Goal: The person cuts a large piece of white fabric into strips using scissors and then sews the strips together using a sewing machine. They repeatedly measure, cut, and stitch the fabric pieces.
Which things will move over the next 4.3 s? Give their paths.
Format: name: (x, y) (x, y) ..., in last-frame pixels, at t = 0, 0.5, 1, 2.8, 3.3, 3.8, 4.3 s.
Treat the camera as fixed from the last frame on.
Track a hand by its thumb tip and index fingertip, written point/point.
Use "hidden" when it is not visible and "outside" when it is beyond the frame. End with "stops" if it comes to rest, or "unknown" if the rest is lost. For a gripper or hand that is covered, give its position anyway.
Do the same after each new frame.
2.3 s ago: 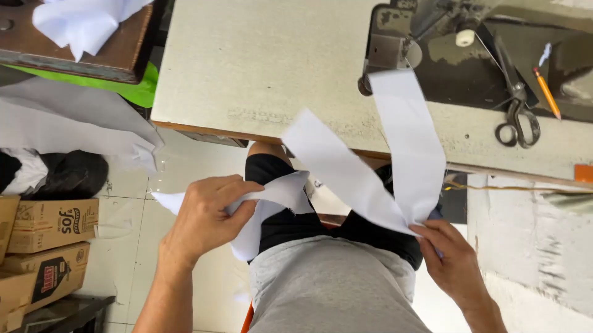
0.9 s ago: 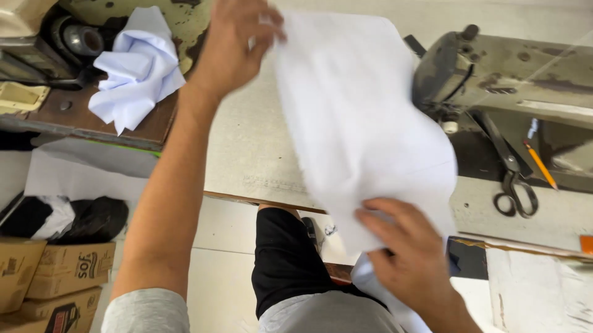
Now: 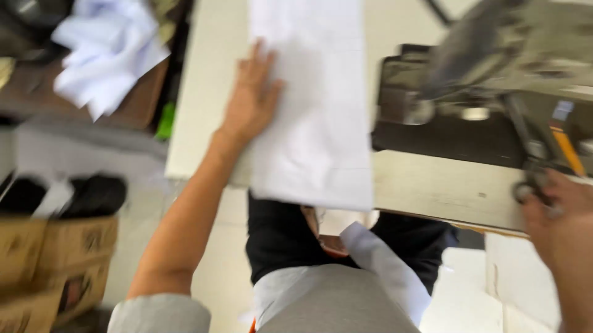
metal tailor's scissors: (534, 159) (540, 197) (408, 268) (358, 232) (356, 230) (351, 218) (344, 203)
large white fabric piece: (310, 97) (325, 106) (317, 99) (312, 100) (312, 112) (311, 114) (307, 112)
left hand: (278, 84)/(273, 53) (298, 73)/(294, 44) (290, 147)/(280, 101) (310, 188)/(291, 140) (309, 186)/(288, 138) (310, 188)/(289, 140) (304, 176)/(282, 139)
right hand: (530, 194)/(549, 170) (540, 234)/(535, 209) (440, 297)/(413, 272) (360, 271)/(364, 235) (360, 271)/(362, 232) (359, 256)/(355, 219) (350, 237)/(349, 205)

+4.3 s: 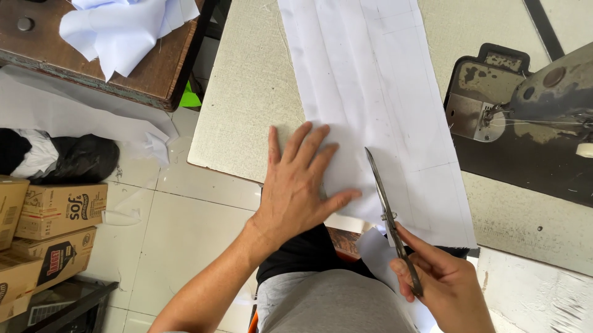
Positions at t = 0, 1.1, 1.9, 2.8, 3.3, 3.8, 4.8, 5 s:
metal tailor's scissors: (390, 220) (384, 203) (373, 170) (355, 123) (344, 93) (336, 71) (318, 17) (318, 5)
large white fabric piece: (372, 116) (370, 107) (365, 92) (362, 81) (358, 73) (355, 70) (355, 84) (354, 86)
left hand: (359, 191)/(335, 142) (360, 177)/(337, 122) (354, 163)/(330, 110) (336, 104)/(315, 43) (319, 60)/outside (318, 61)/outside (320, 63)/(302, 2) (319, 64)/(301, 2)
right hand: (398, 262)/(395, 223) (390, 244)/(389, 207) (376, 210)/(377, 173) (356, 157)/(357, 129) (342, 123)/(345, 101) (332, 100)/(337, 78) (309, 34)/(324, 25) (306, 23)/(322, 15)

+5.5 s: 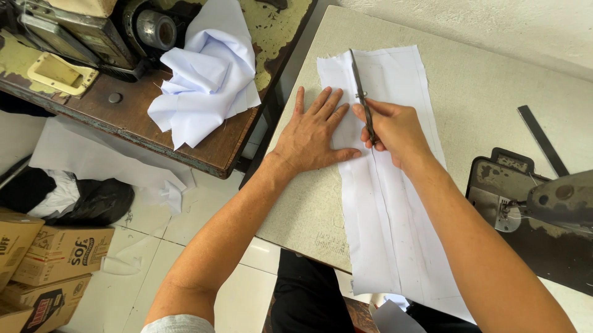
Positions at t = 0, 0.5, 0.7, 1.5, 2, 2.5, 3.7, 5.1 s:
metal tailor's scissors: (362, 98) (409, 160) (454, 263) outside outside (449, 329) (454, 329) (446, 332)
large white fabric piece: (394, 180) (426, 199) (426, 199) (418, 203) (402, 229) (407, 226) (414, 226) (406, 215)
frayed white fabric strip: hidden (331, 262) (323, 328) outside stops
left hand: (360, 154)/(347, 107) (324, 282)/(330, 256) outside (412, 210)/(401, 175) (407, 243)/(388, 198) (407, 242)/(389, 197) (410, 246)/(399, 199) (411, 285)/(403, 228)
right hand: (354, 103)/(363, 100) (414, 180)/(409, 163) (463, 296)/(457, 261) outside outside/(446, 330) outside/(449, 329) outside/(449, 328) outside/(451, 329)

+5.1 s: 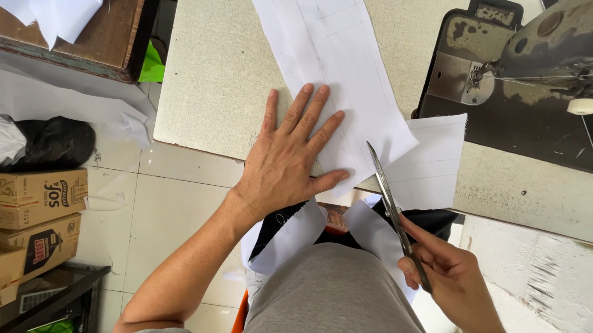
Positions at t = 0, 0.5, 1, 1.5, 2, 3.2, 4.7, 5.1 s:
metal tailor's scissors: (396, 217) (388, 206) (387, 200) (385, 189) (380, 176) (365, 141) (342, 71) (338, 63)
large white fabric piece: (329, 83) (335, 82) (341, 78) (340, 77) (343, 72) (341, 63) (338, 55) (339, 51)
left hand: (352, 174)/(344, 111) (353, 180)/(345, 116) (352, 166)/(334, 95) (354, 168)/(332, 96) (344, 146)/(319, 72) (336, 127)/(312, 60) (316, 66)/outside (315, 66)/outside
right hand: (404, 261)/(401, 214) (401, 248)/(396, 205) (400, 243)/(396, 204) (398, 228)/(391, 190) (391, 215)/(386, 178) (370, 184)/(372, 144) (338, 111)/(350, 79) (335, 100)/(347, 71)

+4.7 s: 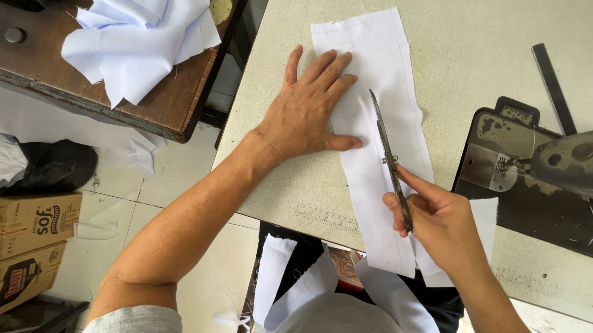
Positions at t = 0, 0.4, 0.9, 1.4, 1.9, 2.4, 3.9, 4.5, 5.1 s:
metal tailor's scissors: (390, 161) (385, 151) (380, 132) (374, 114) (370, 99) (367, 79) (359, 195) (356, 183) (401, 201)
large white fabric piece: (385, 143) (386, 141) (384, 142) (386, 147) (388, 150) (391, 154) (411, 163) stops
left hand: (361, 148)/(351, 77) (361, 149)/(350, 74) (362, 148)/(349, 71) (362, 148)/(351, 69) (361, 148)/(350, 69) (360, 148)/(351, 71) (301, 209)/(302, 186) (301, 206)/(300, 185) (293, 191)/(295, 169)
right hand: (388, 199)/(394, 165) (385, 189)/(391, 158) (381, 169)/(386, 140) (374, 148)/(381, 120) (368, 131)/(375, 105) (362, 110)/(372, 87) (396, 224)/(379, 185) (388, 218)/(375, 175) (409, 230)/(397, 182)

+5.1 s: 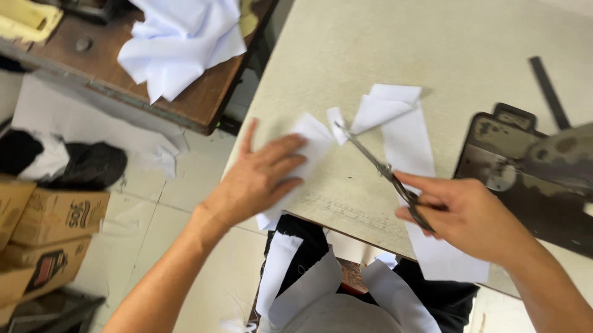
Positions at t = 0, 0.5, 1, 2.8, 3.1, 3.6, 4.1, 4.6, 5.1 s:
metal tailor's scissors: (386, 172) outside outside outside outside outside outside outside outside
large white fabric piece: (410, 162) (410, 162) (407, 193) (443, 204) (471, 223) (471, 223) (465, 314) (445, 240) (390, 145)
narrow white fabric strip: (296, 162) (311, 121) (348, 97) (269, 126) (273, 221) outside hidden hidden hidden
left hand: (300, 177)/(302, 158) (373, 40)/(363, 27) (390, 146)/(383, 122) (227, 196)/(221, 185) (282, 268)/(284, 249) outside/(369, 327) (340, 287)/(343, 280) (403, 208)/(431, 194) (392, 91)/(394, 61)
right hand: (404, 215)/(394, 173) outside/(591, 309) (486, 284)/(509, 254) (540, 266)/(580, 243) (365, 332)/(359, 273) (432, 332)/(425, 308) outside (586, 299)/outside (581, 306)/(574, 304)

